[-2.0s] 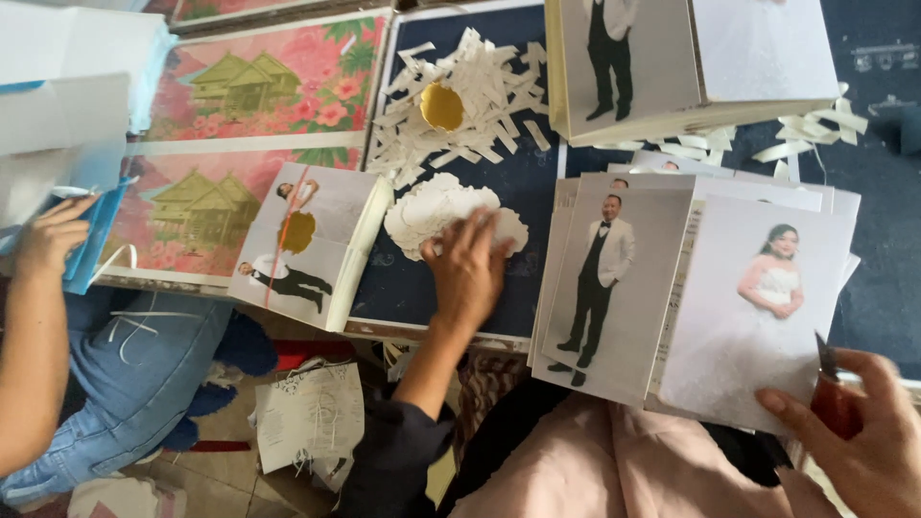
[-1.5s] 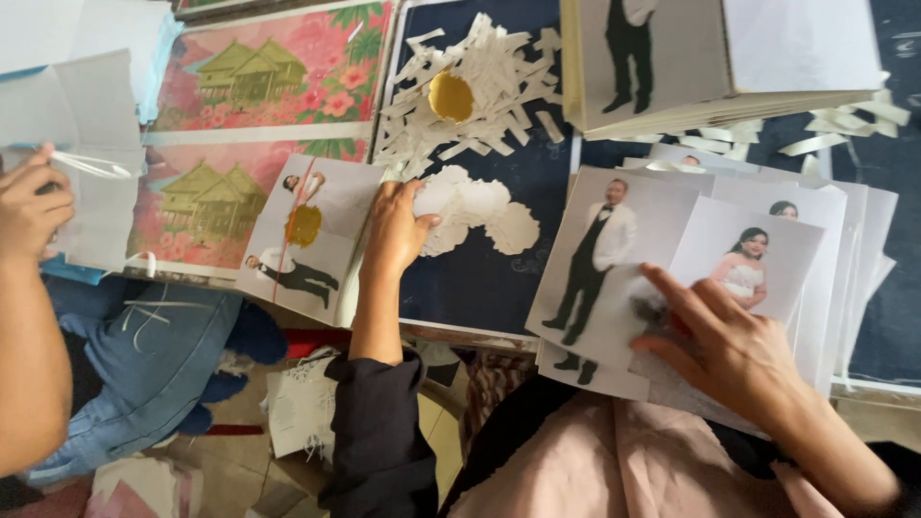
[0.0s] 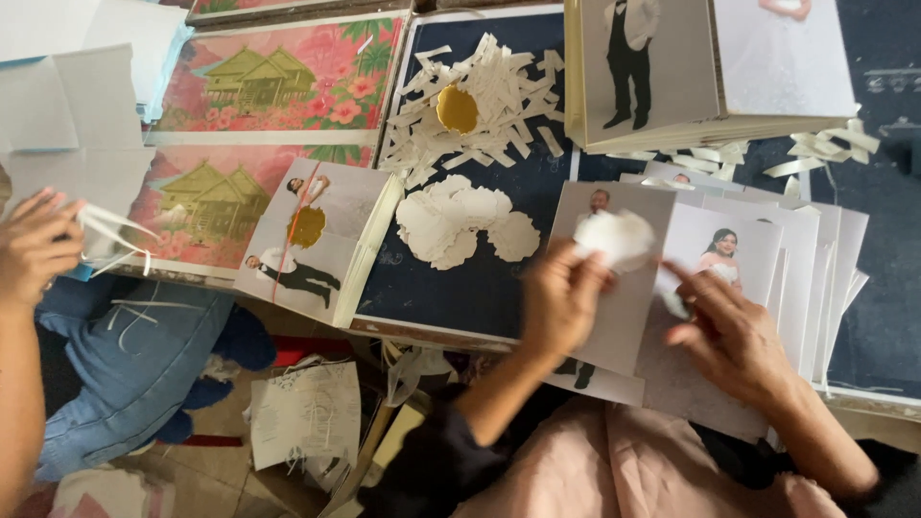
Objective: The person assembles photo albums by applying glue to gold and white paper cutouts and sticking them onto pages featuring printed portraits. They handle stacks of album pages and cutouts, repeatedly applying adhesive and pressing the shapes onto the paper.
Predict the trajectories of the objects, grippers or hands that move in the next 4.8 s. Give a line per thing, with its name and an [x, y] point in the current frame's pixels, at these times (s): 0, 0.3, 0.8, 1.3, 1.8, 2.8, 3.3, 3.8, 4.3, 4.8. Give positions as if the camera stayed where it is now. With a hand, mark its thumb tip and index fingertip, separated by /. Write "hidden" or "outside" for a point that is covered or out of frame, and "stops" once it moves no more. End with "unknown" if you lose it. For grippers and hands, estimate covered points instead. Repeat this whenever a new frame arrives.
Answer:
red craft knife: [679, 302] [663, 271] [709, 271] [760, 270] [733, 284] [877, 92] [870, 330] [694, 308] [696, 304] [718, 308]
folded wedding portrait card: [712, 65] [712, 65] [712, 65] [712, 65] [712, 65] [709, 85] [717, 253] [687, 289] [677, 284] [677, 284]
gold and white scalloped cutout: [614, 239] [652, 260] [676, 269] [689, 274] [661, 283] [677, 283] hidden hidden hidden hidden
gold and white scalloped cutout: hidden hidden hidden hidden hidden hidden hidden hidden [420, 209] [617, 248]
left hand: [596, 253]/[602, 252] [646, 274]/[642, 291] [649, 271]/[664, 288] [646, 273]/[629, 267] [646, 272]/[622, 279] [675, 291]/[659, 270] [550, 233]/[579, 221] [547, 258]/[526, 218] [438, 224]/[405, 184] [616, 255]/[608, 235]
right hand: [674, 333]/[668, 259] [675, 299]/[667, 238] [738, 281]/[780, 223] [709, 273]/[722, 262] [682, 289]/[701, 278] [812, 101]/[876, 113] [805, 354]/[818, 342] [670, 337]/[691, 278] [660, 329]/[681, 274] [699, 320]/[703, 265]

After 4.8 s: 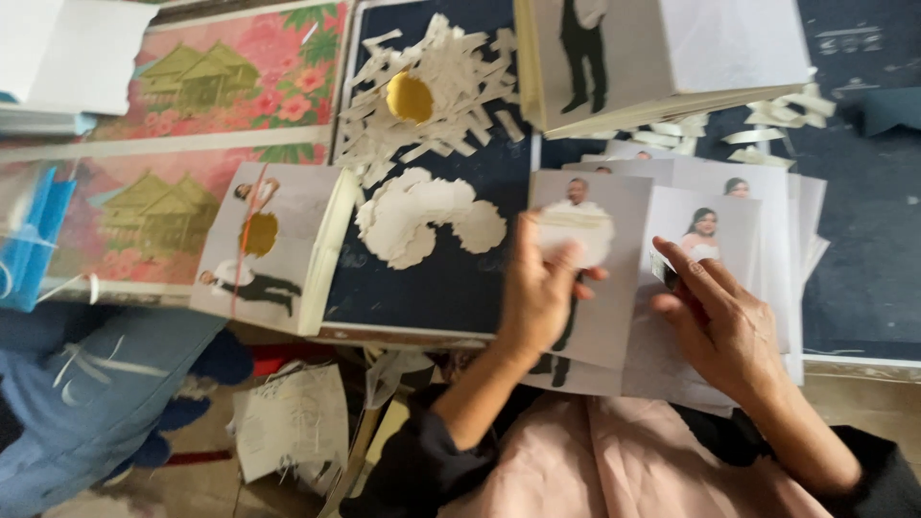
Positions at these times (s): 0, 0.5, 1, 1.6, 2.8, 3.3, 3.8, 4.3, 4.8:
red craft knife: [679, 288] hidden hidden [665, 279] [677, 266] [687, 287] [697, 308] [706, 328] [678, 326]
folded wedding portrait card: [669, 55] [669, 55] [669, 55] [669, 55] [669, 55] [662, 67] [676, 132] [630, 281] [627, 273]
gold and white scalloped cutout: [574, 235] [630, 261] [637, 273] [640, 264] [622, 268] [622, 273] [622, 273] hidden hidden
gold and white scalloped cutout: hidden hidden hidden hidden hidden hidden hidden [385, 224] [558, 231]
left hand: [573, 242]/[565, 222] [622, 267]/[631, 257] [613, 266]/[635, 251] [617, 255]/[631, 239] [604, 263]/[581, 274] [602, 265]/[600, 261] [578, 274]/[578, 259] [409, 242]/[364, 209] [537, 253]/[540, 236]
right hand: [662, 301]/[663, 245] [685, 244]/[667, 202] [664, 276]/[637, 226] [633, 310]/[683, 260] [647, 268]/[647, 243] [748, 81]/[807, 87] [781, 248]/[783, 259] [703, 356]/[707, 283] [677, 350]/[682, 283]

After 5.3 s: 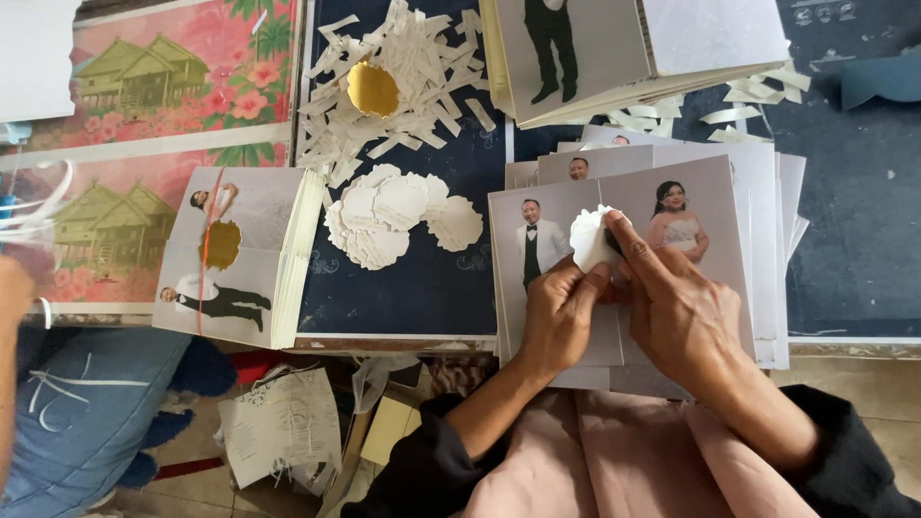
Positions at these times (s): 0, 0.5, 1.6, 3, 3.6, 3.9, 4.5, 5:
red craft knife: [619, 248] hidden [662, 254] [802, 334] [694, 315] hidden hidden hidden
folded wedding portrait card: [645, 46] [645, 46] [645, 46] [668, 243] [627, 263] stops
gold and white scalloped cutout: [599, 239] [621, 249] [604, 266] hidden hidden hidden hidden hidden
gold and white scalloped cutout: hidden hidden hidden hidden [381, 190] [597, 259] [591, 255] [574, 251]
left hand: [604, 268]/[614, 292] [604, 271]/[605, 308] [587, 265]/[566, 276] [402, 223]/[410, 173] [405, 207]/[382, 188] [593, 261]/[609, 266] [604, 264]/[612, 285] [594, 259]/[607, 279]
right hand: [634, 273]/[620, 216] [642, 262]/[692, 179] [616, 263]/[628, 240] [749, 341]/[794, 280] [683, 347]/[685, 274] [659, 301]/[648, 239] [638, 271]/[618, 220] [641, 269]/[610, 225]

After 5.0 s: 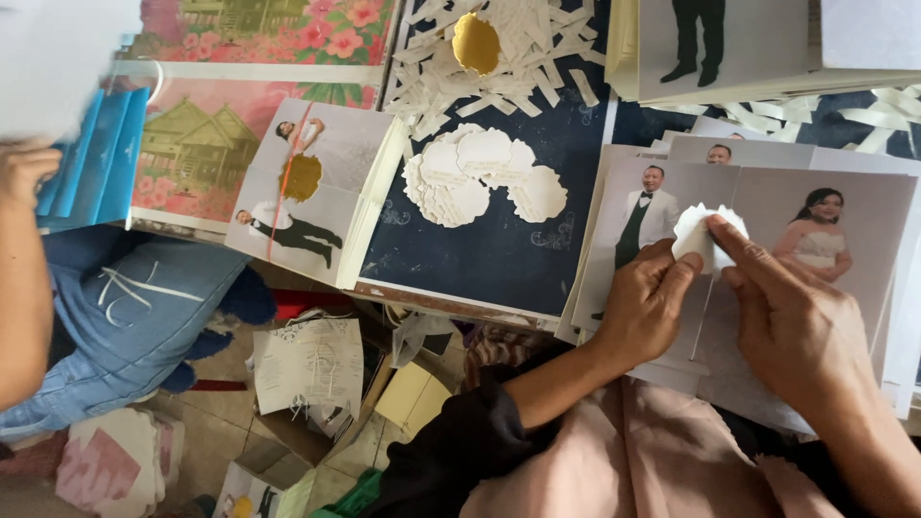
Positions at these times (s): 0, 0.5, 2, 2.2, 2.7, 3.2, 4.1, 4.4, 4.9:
red craft knife: hidden hidden [794, 260] [795, 233] hidden hidden [831, 316] [811, 285] [780, 236]
folded wedding portrait card: [792, 40] [792, 40] [792, 40] [792, 40] [812, 56] [826, 204] [806, 273] stops
gold and white scalloped cutout: [708, 239] [742, 235] [742, 251] [754, 257] [754, 257] hidden hidden hidden hidden
gold and white scalloped cutout: hidden hidden hidden hidden hidden hidden [717, 249] [760, 224] [779, 221]
left hand: [696, 256]/[702, 281] [700, 256]/[718, 267] [695, 253]/[674, 262] [696, 254]/[662, 240] [703, 250]/[670, 218] [483, 174]/[489, 119] [698, 260]/[676, 280] [745, 240]/[746, 266] [756, 248]/[768, 243]
right hand: [745, 277]/[721, 224] [789, 246]/[761, 186] [739, 258]/[746, 237] [806, 228]/[796, 227] outside [863, 400]/[874, 385] [805, 340]/[840, 273] [767, 263]/[776, 201] [749, 259]/[799, 205]

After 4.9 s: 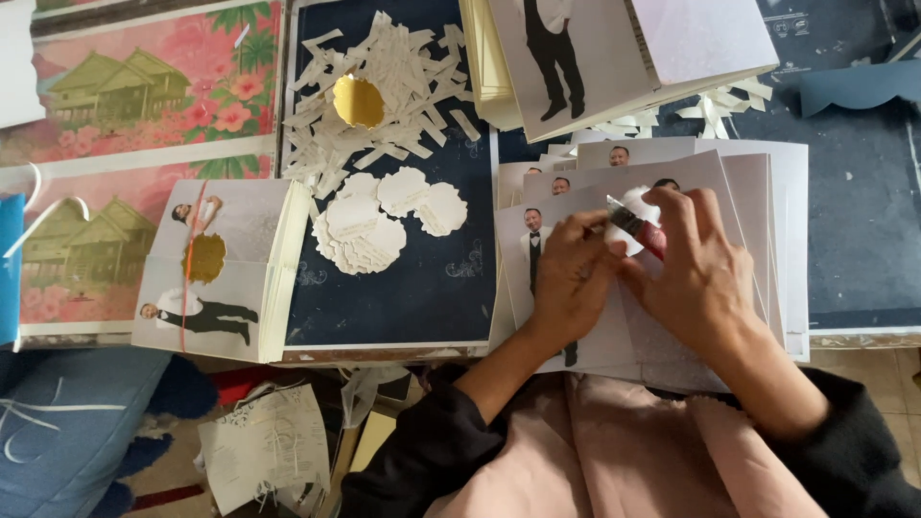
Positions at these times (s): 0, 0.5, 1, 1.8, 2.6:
red craft knife: [640, 230] [694, 237] [676, 260] [852, 185] [904, 221]
folded wedding portrait card: [626, 266] [626, 266] [626, 266] [626, 266] [707, 350]
gold and white scalloped cutout: [633, 219] [640, 251] [622, 264] [621, 273] [688, 342]
loose pile of portrait cards: [662, 259] [662, 259] [662, 259] [662, 259] [717, 288]
left hand: [619, 246]/[632, 238] [603, 248]/[590, 258] [604, 262]/[583, 270] [576, 279]/[516, 225] [607, 322]/[602, 301]
right hand: [624, 254]/[648, 201] [654, 252]/[662, 238] [637, 263]/[648, 240] [836, 200]/[841, 197] [777, 313]/[883, 195]

